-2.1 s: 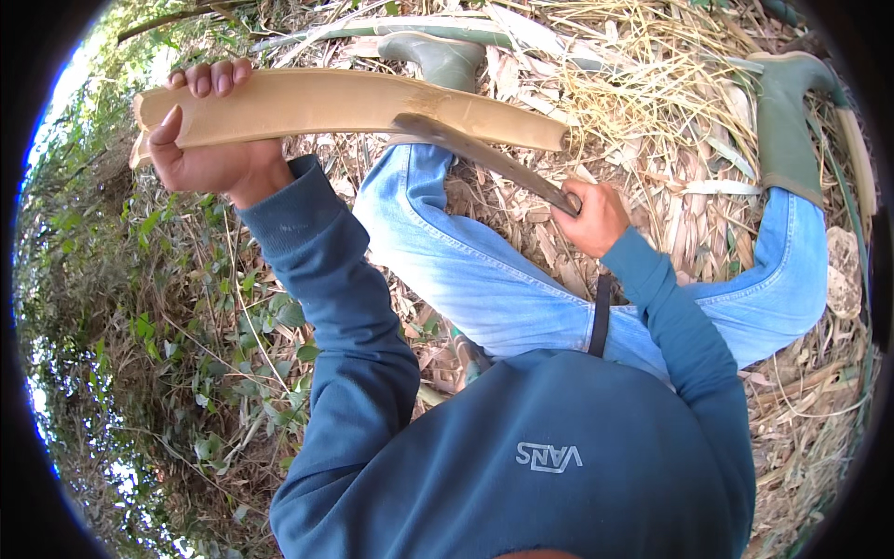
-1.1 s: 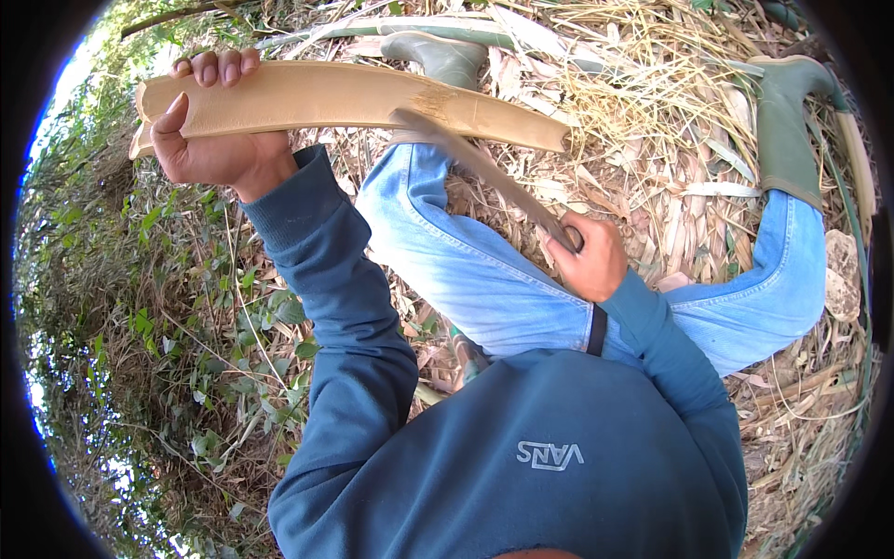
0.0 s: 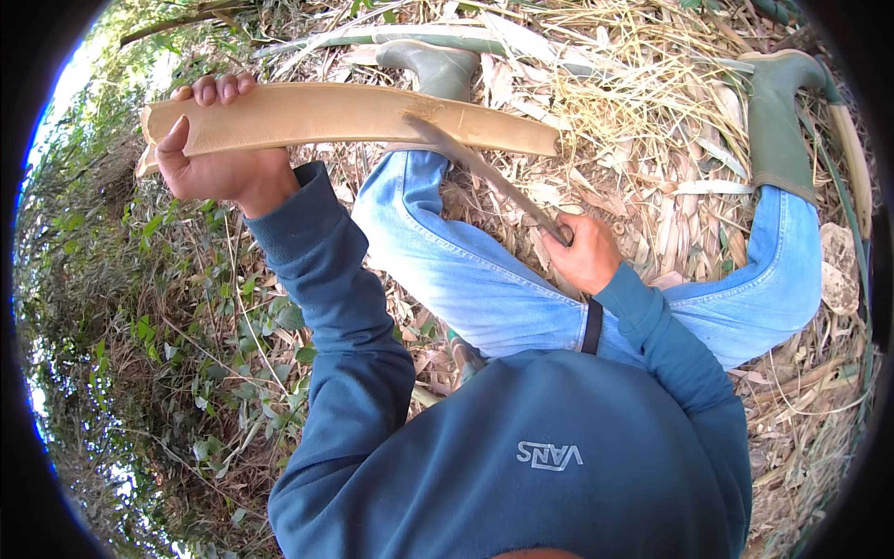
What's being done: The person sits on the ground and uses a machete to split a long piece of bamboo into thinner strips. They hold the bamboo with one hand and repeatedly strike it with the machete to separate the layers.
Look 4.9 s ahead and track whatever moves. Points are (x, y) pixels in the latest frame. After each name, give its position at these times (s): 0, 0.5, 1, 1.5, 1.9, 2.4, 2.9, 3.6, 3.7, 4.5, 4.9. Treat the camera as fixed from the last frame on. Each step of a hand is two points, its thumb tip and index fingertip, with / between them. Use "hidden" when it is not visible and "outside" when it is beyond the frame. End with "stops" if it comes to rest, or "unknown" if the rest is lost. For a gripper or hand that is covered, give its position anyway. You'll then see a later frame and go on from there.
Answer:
split bamboo piece: (366, 113) (355, 105) (354, 113) (355, 103) (353, 113) (358, 110) (358, 110) (357, 121) (360, 112) (359, 109) (330, 124)
machete with holes in blade: (500, 182) (513, 170) (514, 180) (520, 172) (517, 182) (515, 188) (495, 199) (505, 200) (494, 228) (508, 174) (510, 192)
left hand: (175, 134)/(183, 97) (170, 129)/(180, 82) (172, 146)/(183, 96) (171, 132)/(181, 83) (172, 146)/(181, 93) (170, 142)/(179, 89) (168, 146)/(177, 89) (166, 155)/(176, 100) (166, 148)/(177, 93) (176, 134)/(184, 89) (186, 149)/(189, 101)
right hand: (546, 237)/(555, 234) (559, 229)/(570, 216) (548, 236)/(557, 231) (567, 229)/(576, 221) (557, 237)/(565, 231) (562, 240)/(572, 233) (545, 254)/(555, 245) (555, 248)/(562, 237) (552, 256)/(557, 238) (556, 222)/(564, 216) (547, 239)/(556, 230)

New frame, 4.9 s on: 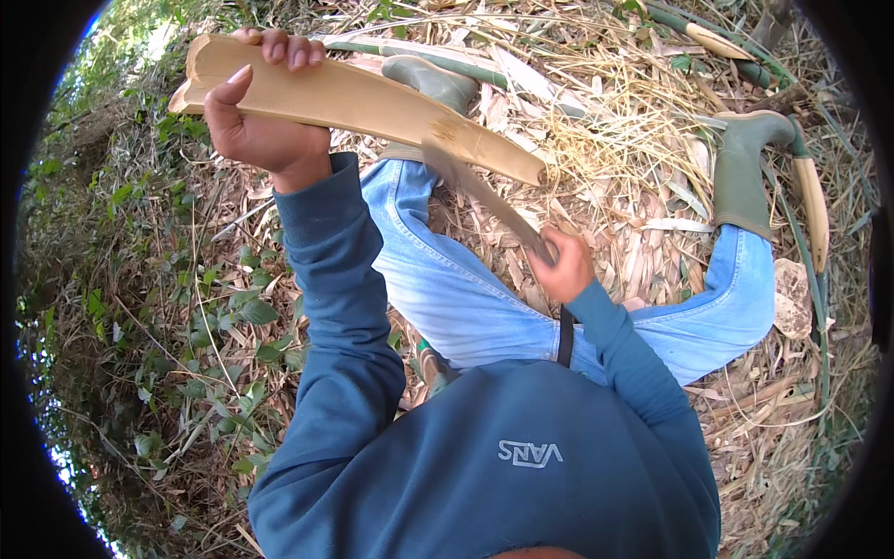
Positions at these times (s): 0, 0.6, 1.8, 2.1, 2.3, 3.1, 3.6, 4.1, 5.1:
split bamboo piece: (376, 106) (365, 111) (369, 110) (370, 111) (371, 100) (402, 94) (411, 73) (419, 76) (419, 82)
machete with holes in blade: (500, 210) (501, 202) (497, 222) (501, 201) (504, 189) (549, 176) (589, 159) (562, 153) (553, 147)
left hand: (229, 87)/(246, 41) (231, 94)/(243, 49) (228, 95)/(246, 48) (232, 86)/(249, 42) (234, 69)/(259, 28) outside outside outside outside
right hand: (529, 255)/(538, 249) (521, 259)/(529, 253) (529, 256)/(537, 249) (523, 246)/(532, 248) (518, 249)/(523, 260) (565, 243)/(566, 250) (577, 234)/(579, 242) (582, 221)/(584, 233) (572, 210)/(572, 223)

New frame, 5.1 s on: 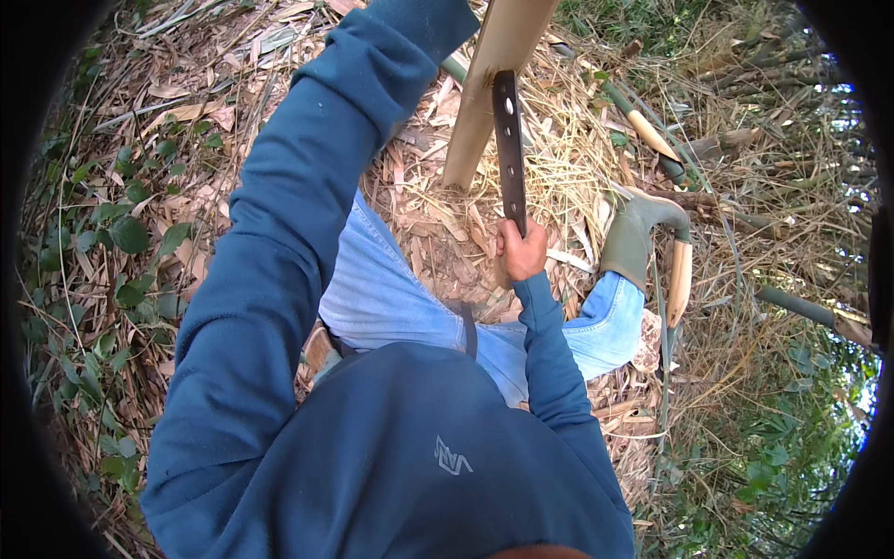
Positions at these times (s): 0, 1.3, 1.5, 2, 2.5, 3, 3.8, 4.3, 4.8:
split bamboo piece: (499, 59) (476, 49) (458, 48) (468, 51) (532, 74) (543, 81) (542, 92) (535, 95) (526, 102)
machete with holes in blade: (511, 164) (491, 154) (470, 160) (495, 155) (572, 196) (539, 195) (566, 197) (568, 197) (548, 219)
left hand: outside outside outside outside outside outside outside/(687, 14) outside/(678, 8) outside
right hand: (504, 222)/(499, 233) (482, 215)/(478, 229) (459, 221)/(455, 234) (489, 224)/(483, 230) (538, 254)/(531, 265) (539, 257)/(536, 272) (551, 265)/(546, 276) (555, 273)/(549, 283) (555, 283)/(556, 291)

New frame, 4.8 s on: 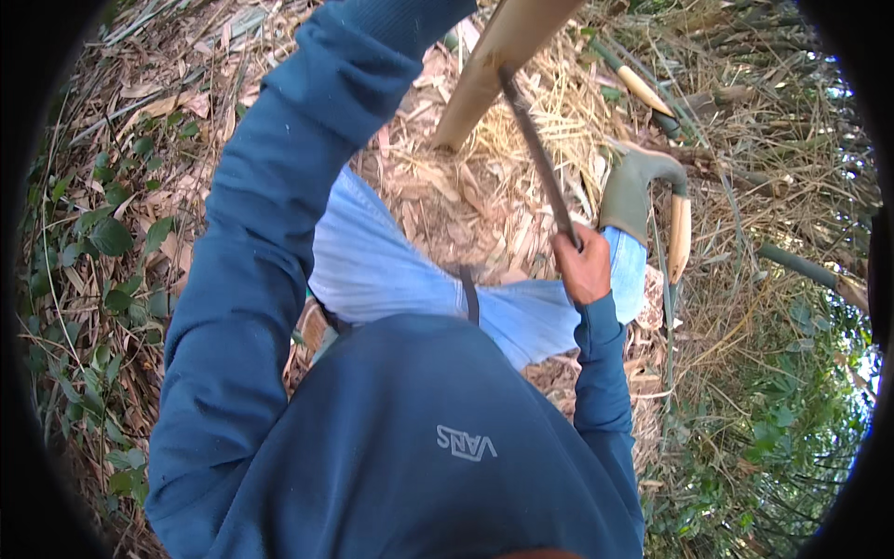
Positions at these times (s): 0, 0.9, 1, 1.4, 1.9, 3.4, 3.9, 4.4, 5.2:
split bamboo piece: (508, 39) (366, 36) (355, 61) (354, 98) (345, 101) (326, 99) (331, 69) (450, 2) (510, 5)
machete with holes in blade: (543, 168) (434, 176) (435, 187) (450, 199) (449, 195) (413, 201) (452, 175) (514, 164) (562, 130)
right hand: (557, 233)/(559, 242) (463, 264)/(480, 263) (463, 260)/(479, 261) (489, 267)/(495, 264) (494, 264)/(500, 258) (473, 256)/(479, 250) (486, 243)/(492, 239) (508, 233)/(515, 242) (529, 197)/(525, 205)

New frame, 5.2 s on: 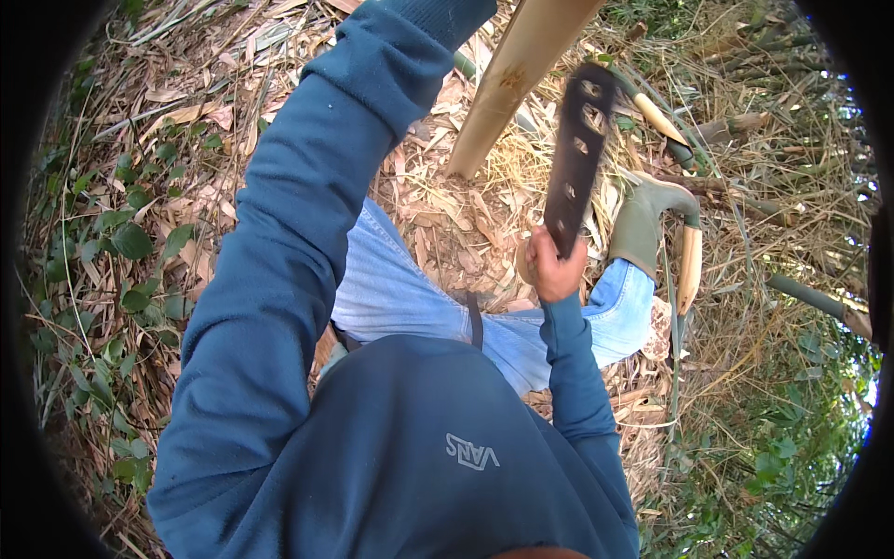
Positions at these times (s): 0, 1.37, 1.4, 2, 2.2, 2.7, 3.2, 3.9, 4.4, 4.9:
split bamboo piece: (527, 50) (474, 25) (470, 19) (469, 18) (461, 25) (461, 28) (448, 19) stops
machete with holes in blade: (574, 170) (494, 126) (493, 121) (486, 111) (494, 109) (490, 115) (477, 114) (472, 115) (482, 114) (481, 113)
right hand: (538, 236)/(534, 243) (488, 188)/(486, 199) (488, 189)/(486, 199) (479, 169)/(475, 179) (483, 169)/(476, 180) (479, 171)/(472, 182) (466, 166)/(465, 178) (462, 177)/(459, 187) (467, 173)/(464, 185) (479, 169)/(475, 181)

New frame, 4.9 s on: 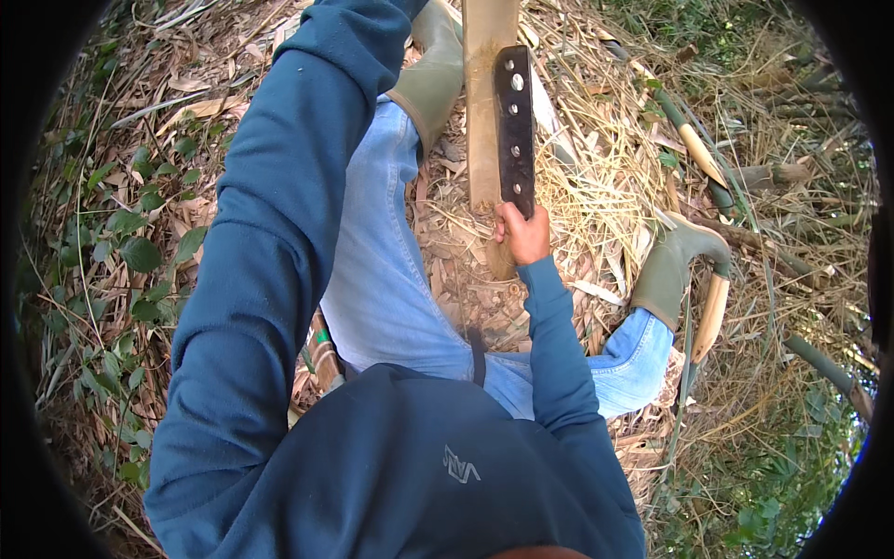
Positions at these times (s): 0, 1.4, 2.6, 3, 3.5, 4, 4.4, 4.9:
split bamboo piece: (487, 39) (496, 52) (516, 51) (522, 51) (519, 55) (525, 60) (530, 56) (528, 53)
machete with holes in blade: (515, 143) (563, 161) (542, 154) (577, 156) (548, 151) (599, 161) (576, 147) (573, 154)
right hand: (506, 205)/(500, 217) (511, 213)/(505, 220) (521, 222)/(515, 230) (547, 224)/(539, 236) (544, 217)/(538, 231) (557, 218)/(548, 229) stops

